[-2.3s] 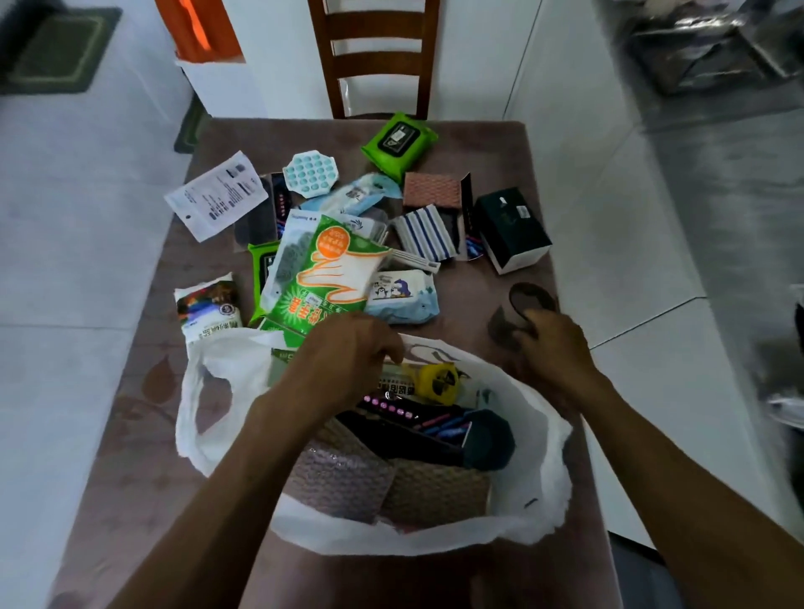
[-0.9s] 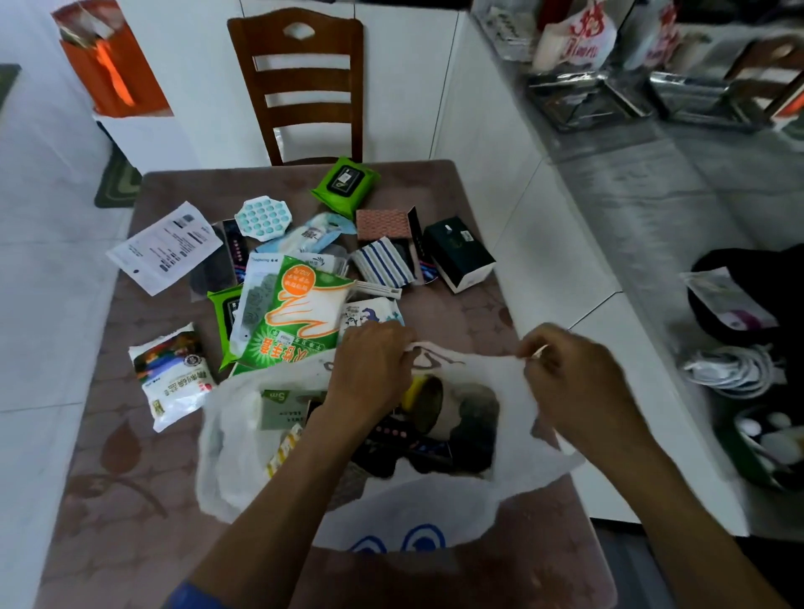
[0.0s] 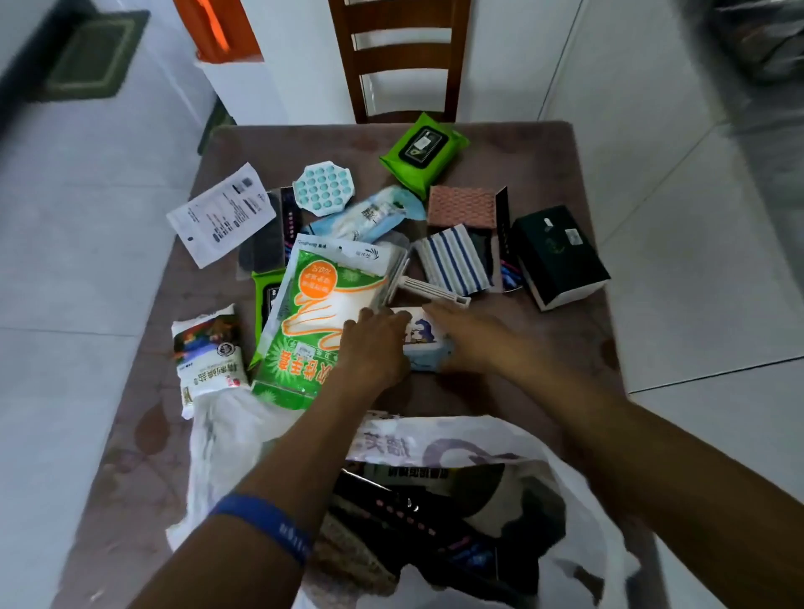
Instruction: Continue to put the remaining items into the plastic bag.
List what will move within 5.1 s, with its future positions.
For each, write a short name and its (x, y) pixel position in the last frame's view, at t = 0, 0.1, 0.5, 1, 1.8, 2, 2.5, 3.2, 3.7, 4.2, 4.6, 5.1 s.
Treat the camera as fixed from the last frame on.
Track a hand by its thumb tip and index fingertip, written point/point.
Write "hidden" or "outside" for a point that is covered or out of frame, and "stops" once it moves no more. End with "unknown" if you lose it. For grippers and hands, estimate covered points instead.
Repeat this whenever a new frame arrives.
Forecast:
white plastic shopping bag: (408, 515) (408, 515) (408, 515) (390, 559) (408, 535) (408, 535) (408, 535) (408, 535) (418, 552) (422, 526) stops
light blue penguin wipes pack: (423, 337) (417, 337) (484, 327) (346, 519) (405, 498) (405, 498) (405, 498) (405, 498) hidden hidden hidden hidden
green disposable gloves pack: (320, 326) (320, 326) (320, 326) (320, 326) (320, 326) (320, 326) (322, 331) (422, 298) (389, 590) (373, 548) stops
white pouch with dark green item: (345, 255) (345, 255) (345, 255) (345, 255) (345, 255) (345, 255) (345, 255) (345, 255) (345, 255) (345, 255) (339, 327) (307, 348)
left hand: (402, 357)/(402, 319) (407, 350)/(405, 318) (327, 418)/(326, 379) (156, 441)/(165, 459) outside/(87, 488) (232, 358)/(225, 354) (296, 351)/(287, 340) (56, 460)/(111, 375) (75, 549)/(118, 553) (109, 394)/(150, 417) (308, 364)/(312, 357) (286, 342)/(291, 331)
right hand: (439, 369)/(431, 305) (426, 372)/(422, 310) (490, 374)/(509, 318) (362, 590)/(381, 462) (344, 477)/(333, 459) (337, 330)/(333, 335) (358, 334)/(375, 314) (419, 363)/(400, 298) (368, 557)/(353, 524) (314, 344)/(333, 356) (365, 345)/(377, 331) (367, 297)/(380, 291)

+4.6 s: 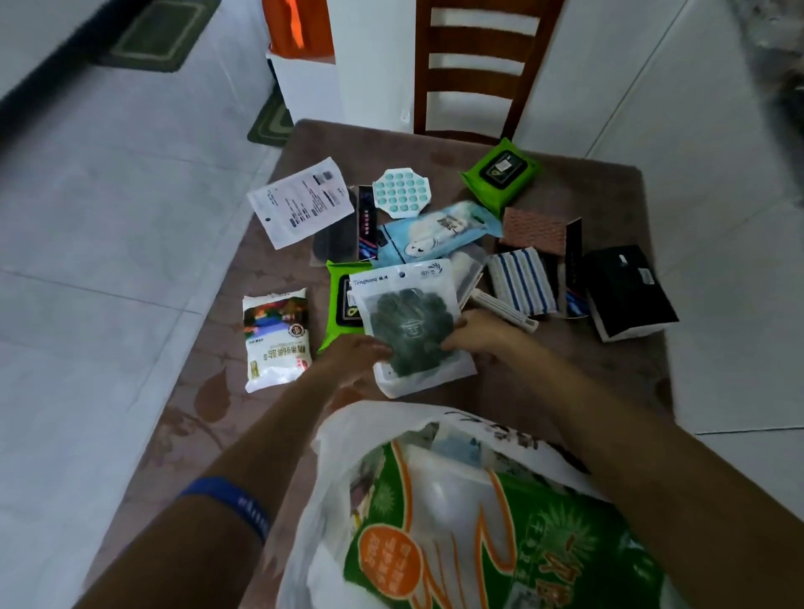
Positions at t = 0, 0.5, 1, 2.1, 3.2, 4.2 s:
white plastic shopping bag: (471, 515) (471, 515) (471, 515) (471, 515) (471, 515) (525, 557)
white pouch with dark green item: (412, 326) (409, 342) (581, 361) (546, 599) stops
green wet wipes pack: (345, 301) (345, 301) (345, 301) (345, 301) (612, 391) (390, 512)
left hand: (387, 357)/(387, 352) (396, 332)/(410, 322) (417, 566)/(352, 404) (286, 371)/(277, 367) outside/(348, 513) (322, 591)/(389, 483)
right hand: (442, 348)/(449, 336) (471, 302)/(479, 299) (666, 470)/(635, 396) (369, 319)/(384, 322) (703, 494)/(606, 392) (351, 503)/(371, 469)

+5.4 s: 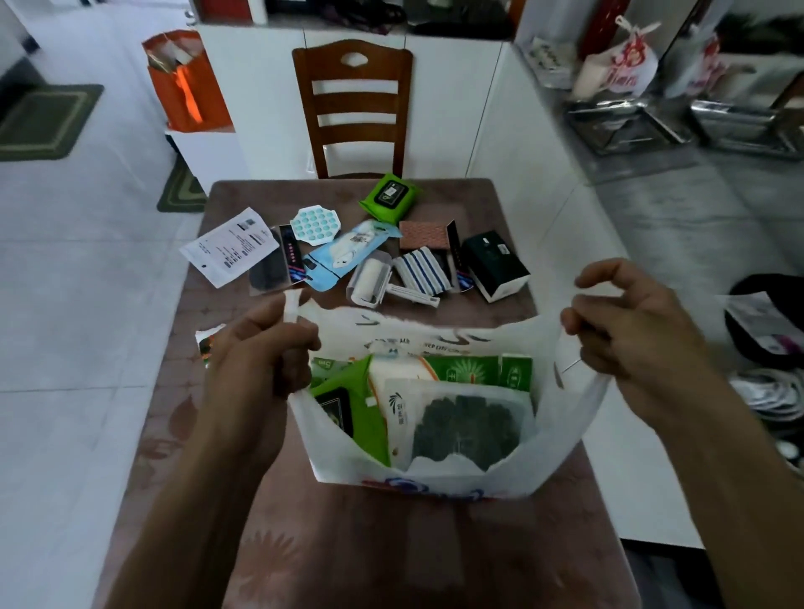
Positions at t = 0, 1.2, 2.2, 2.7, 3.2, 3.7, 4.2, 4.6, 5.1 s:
white plastic shopping bag: (433, 408) (404, 387) (420, 364) (422, 368) (415, 335) (425, 349) (418, 362) stops
white lint roller: (376, 281) (375, 273) (391, 299) (374, 327) (365, 332) stops
white salt packet with colorful print: (210, 343) (210, 343) (210, 343) (210, 343) (210, 343) (210, 343) (210, 343) (210, 343) (229, 354)
left hand: (314, 340)/(324, 317) (345, 279)/(344, 277) (328, 293)/(356, 276) (328, 289)/(358, 275) (368, 351)/(310, 309) (304, 352)/(325, 356) (265, 337)/(285, 346) (265, 405)/(238, 376) (236, 384)/(208, 390)
right hand: (572, 311)/(572, 297) (412, 284)/(412, 279) (457, 323)/(439, 314) (409, 320)/(397, 315) (514, 290)/(528, 250) (533, 263)/(512, 268) (470, 272)/(488, 252) (382, 348)/(382, 333) (395, 365)/(394, 353)

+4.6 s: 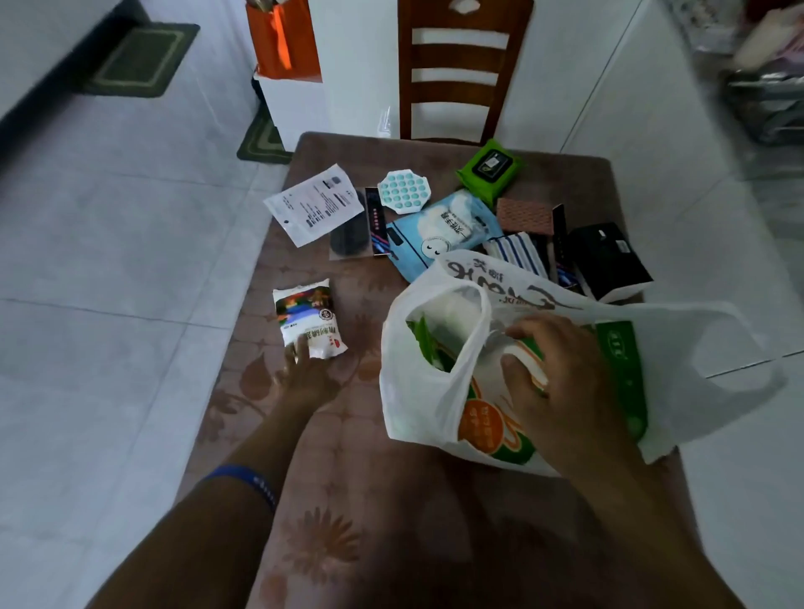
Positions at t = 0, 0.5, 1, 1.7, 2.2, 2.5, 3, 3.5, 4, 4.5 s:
white plastic shopping bag: (515, 370) (515, 370) (515, 370) (544, 371) (544, 373) (551, 376) (548, 369) (538, 357) (589, 375) (551, 394)
white salt packet with colorful print: (309, 319) (308, 321) (337, 336) (555, 332) (538, 412) stops
dark green and white tissue pack: (609, 261) (609, 261) (609, 261) (609, 261) (609, 261) (609, 261) (609, 261) (610, 254) (725, 253) (572, 368)
left hand: (337, 380)/(312, 344) (310, 352)/(281, 353) (324, 333)/(339, 311) (466, 343)/(460, 295) (415, 289)/(442, 281) (460, 302)/(470, 277) (639, 361)/(639, 316) (619, 348)/(597, 287) (510, 338)/(498, 271) (452, 266)/(473, 287)
right hand: (507, 357)/(506, 338) (511, 377)/(511, 361) (566, 364)/(561, 359) (579, 369)/(576, 318) (662, 329)/(719, 263) (714, 305)/(685, 319) (753, 249)/(728, 293) (599, 291)/(637, 258) (740, 301)/(733, 285) (610, 360)/(639, 314)

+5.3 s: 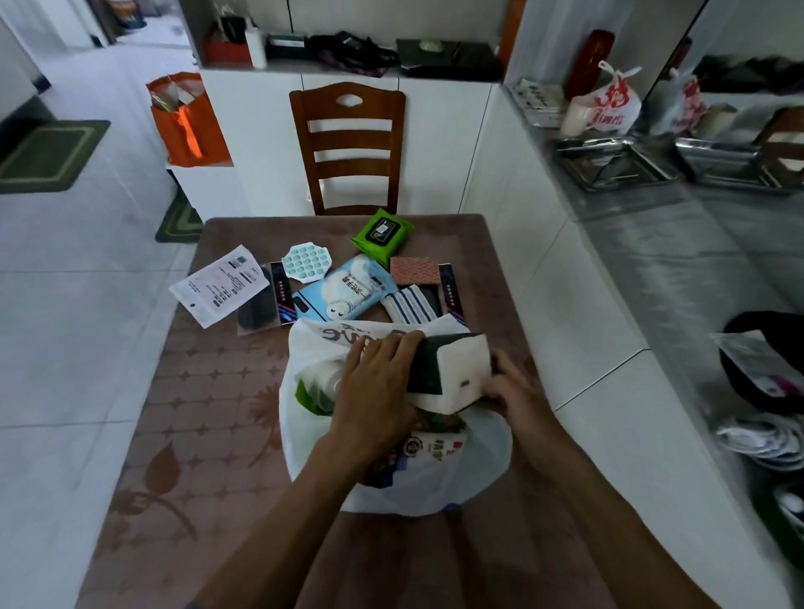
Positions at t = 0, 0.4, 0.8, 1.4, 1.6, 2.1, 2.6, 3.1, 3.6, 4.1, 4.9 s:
white plastic shopping bag: (396, 421) (394, 423) (401, 417) (400, 405) (399, 408) (404, 400) (405, 406) stops
dark green and white tissue pack: (440, 372) (437, 376) (434, 372) (427, 350) (431, 354) (438, 364) stops
left hand: (430, 409)/(422, 340) (425, 412)/(415, 341) (424, 405)/(416, 337) (434, 364)/(430, 315) (410, 387)/(396, 322) (261, 358)/(280, 339) (277, 349)/(288, 364) (242, 365)/(251, 369) (161, 377)/(172, 358) (302, 340)/(296, 331) (300, 387)/(289, 335)
right hand: (468, 384)/(465, 351) (485, 404)/(490, 407) (536, 337)/(551, 325) (509, 361)/(517, 330) (507, 345)/(500, 317) (517, 328)/(525, 299) (480, 330)/(499, 318) (375, 359)/(401, 322) (233, 409)/(251, 376) (356, 261)/(360, 247) (379, 300)/(373, 298)

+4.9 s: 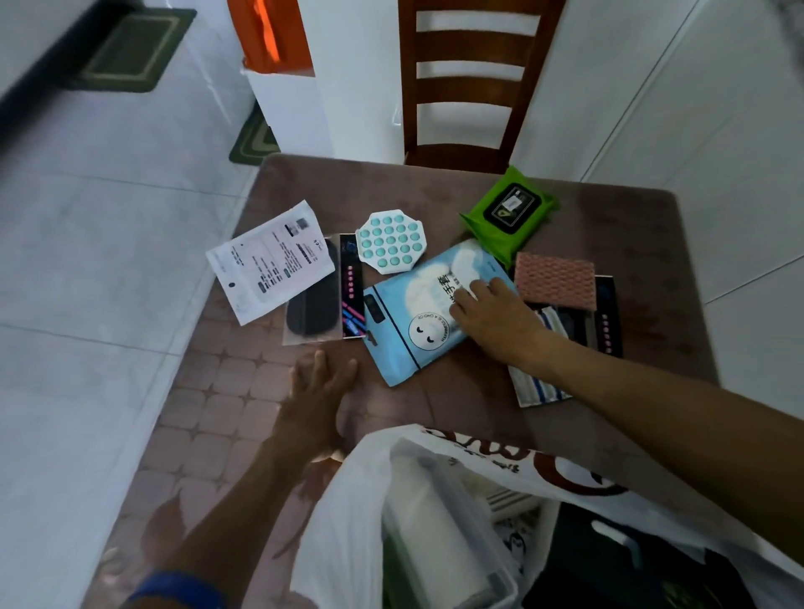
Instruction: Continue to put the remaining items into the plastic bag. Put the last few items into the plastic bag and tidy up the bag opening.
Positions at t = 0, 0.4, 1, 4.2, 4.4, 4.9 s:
flat light blue pouch with smiley: (436, 309) (459, 309) hidden outside stops
blue and white striped sponge: (540, 370) (540, 370) hidden (537, 312) (536, 337) hidden
reddish brown sponge: (555, 281) hidden hidden (551, 274) (563, 295) outside
left hand: (357, 443)/(353, 359) (356, 431)/(353, 361) outside (375, 421)/(411, 364) (382, 399)/(395, 349) outside
right hand: (494, 329)/(484, 323) (528, 281)/(536, 278) unknown

